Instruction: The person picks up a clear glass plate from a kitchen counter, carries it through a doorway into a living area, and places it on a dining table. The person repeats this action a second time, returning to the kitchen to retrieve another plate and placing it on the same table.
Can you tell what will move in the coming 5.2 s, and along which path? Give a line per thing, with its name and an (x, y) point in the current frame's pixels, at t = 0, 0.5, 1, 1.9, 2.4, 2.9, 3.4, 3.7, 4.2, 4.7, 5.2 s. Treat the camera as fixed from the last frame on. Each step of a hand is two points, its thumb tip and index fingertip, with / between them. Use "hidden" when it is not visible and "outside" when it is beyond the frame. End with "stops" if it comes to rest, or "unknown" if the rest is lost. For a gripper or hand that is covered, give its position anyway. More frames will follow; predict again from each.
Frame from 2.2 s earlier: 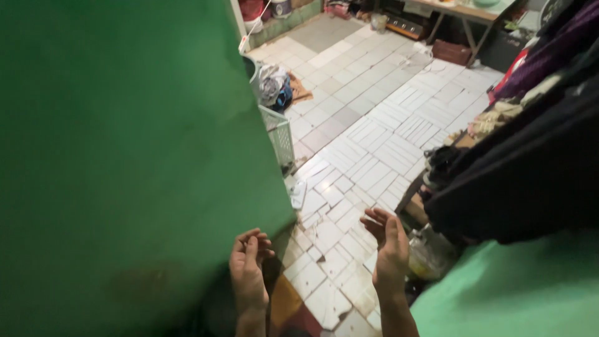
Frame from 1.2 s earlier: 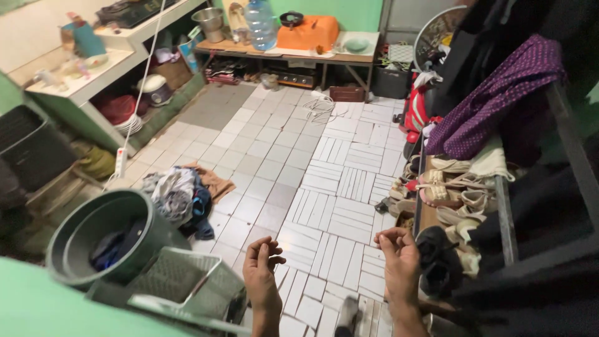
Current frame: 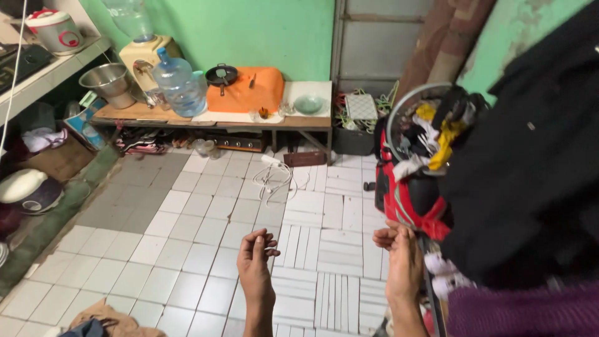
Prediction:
clear patterned glass plate: (308, 104) (308, 104) (308, 104) (308, 104) (308, 104) (310, 104) (312, 95) (308, 81) (262, 83) (243, 144) (241, 245)
left hand: (260, 237)/(266, 232) (284, 142)/(289, 141) (286, 86)/(289, 86) (278, 57)/(281, 59) (284, 60)/(285, 63) (284, 79)/(284, 82) (287, 72)/(287, 75) (284, 72)/(283, 75) (258, 79)/(255, 81) (259, 146)/(250, 149) (290, 249)/(277, 264)
right hand: (406, 230)/(389, 223) (381, 139)/(375, 140) (363, 81)/(358, 83) (335, 53)/(331, 57) (319, 92)/(323, 93) (321, 104)/(325, 105) (323, 93)/(325, 96) (321, 76)/(322, 80) (275, 71)/(273, 75) (239, 113)/(240, 122) (208, 211)/(214, 223)

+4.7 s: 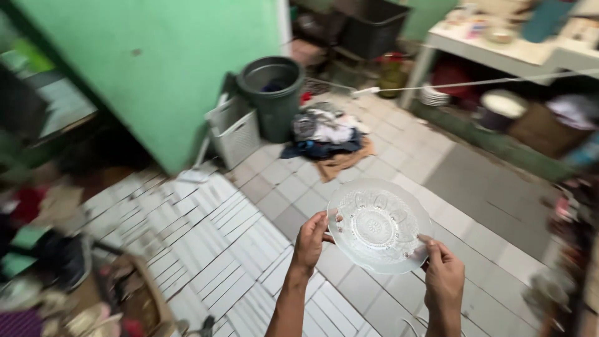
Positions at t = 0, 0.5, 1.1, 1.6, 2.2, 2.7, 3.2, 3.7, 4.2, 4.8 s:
clear patterned glass plate: (378, 227) (255, 169) (151, 136) (65, 106) outside outside outside outside outside outside
left hand: (325, 215)/(338, 211) (208, 185)/(210, 174) (113, 158)/(111, 153) (20, 124)/(19, 121) outside outside outside outside outside outside
right hand: (432, 239)/(418, 237) (290, 150)/(283, 155) (180, 114)/(176, 122) (98, 87)/(96, 94) (19, 75)/(19, 80) outside outside outside outside outside

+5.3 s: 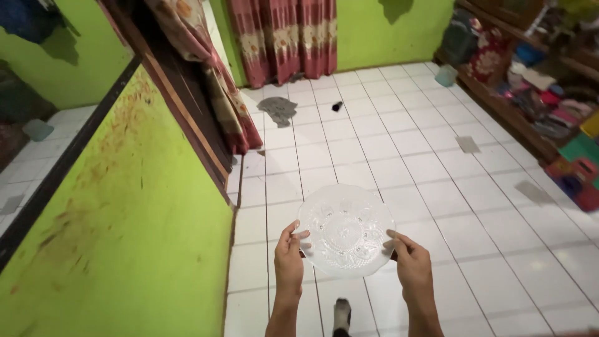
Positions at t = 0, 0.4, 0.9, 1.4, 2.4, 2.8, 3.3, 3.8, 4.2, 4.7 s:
clear patterned glass plate: (345, 230) (338, 134) (311, 78) (292, 50) (244, 12) (226, 4) outside (192, 3) outside outside
left hand: (293, 236)/(298, 223) (297, 141)/(300, 135) (281, 83)/(282, 79) (268, 55)/(270, 54) (229, 18)/(229, 18) (212, 8)/(212, 8) (194, 1)/(193, 2) (180, 3)/(179, 4) outside outside
right hand: (397, 240)/(389, 233) (376, 132)/(371, 131) (339, 78)/(337, 80) (315, 46)/(313, 48) (261, 8)/(259, 11) (242, 0)/(240, 2) outside (206, 2)/(204, 4) outside outside

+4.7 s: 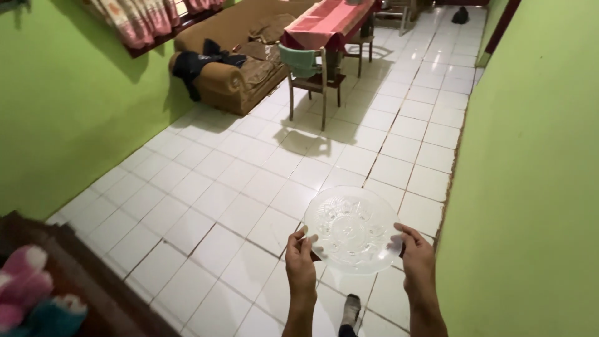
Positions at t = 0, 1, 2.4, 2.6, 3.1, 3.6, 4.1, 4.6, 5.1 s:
clear patterned glass plate: (352, 229) (350, 90) (393, 19) (393, 11) (388, 0) outside (357, 10) stops
left hand: (306, 239)/(308, 230) (323, 78)/(324, 77) (375, 9)/(375, 8) outside outside outside (349, 1)/(346, 1) (348, 2)/(346, 2) outside
right hand: (404, 234)/(396, 226) (377, 76)/(375, 76) (414, 3)/(412, 6) outside outside outside outside outside outside

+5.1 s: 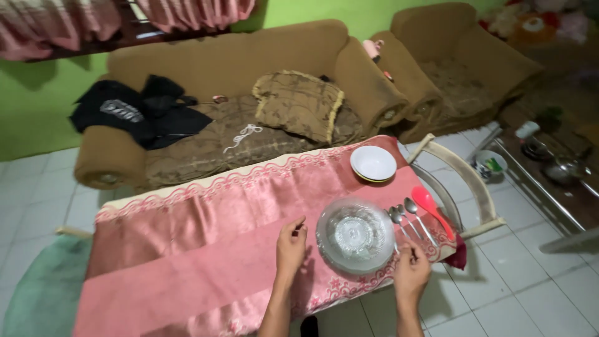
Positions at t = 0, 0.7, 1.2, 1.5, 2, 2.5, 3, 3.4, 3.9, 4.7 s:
left hand: (304, 228)/(302, 219) outside outside unknown
right hand: (407, 246)/(403, 241) outside outside outside unknown

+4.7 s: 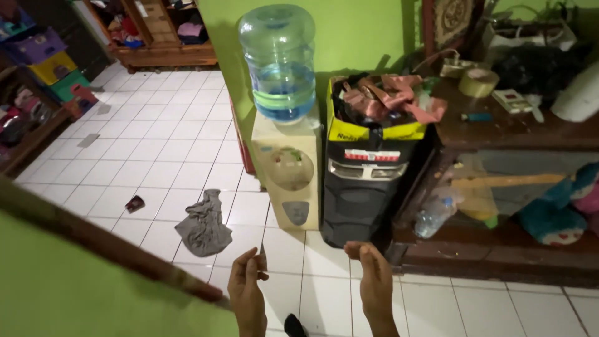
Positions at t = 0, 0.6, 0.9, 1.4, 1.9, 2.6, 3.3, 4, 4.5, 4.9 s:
left hand: (252, 260)/(257, 251) (202, 159)/(208, 154) (179, 141)/(185, 137) (145, 118)/(151, 115) (92, 98)/(98, 96) (107, 50)/(114, 50) (126, 17)/(131, 19) outside outside outside
right hand: (365, 246)/(349, 245) (286, 139)/(277, 144) (256, 112)/(248, 118) (217, 85)/(211, 92) (158, 67)/(154, 74) (162, 30)/(158, 36) (168, 9)/(166, 14) outside outside outside

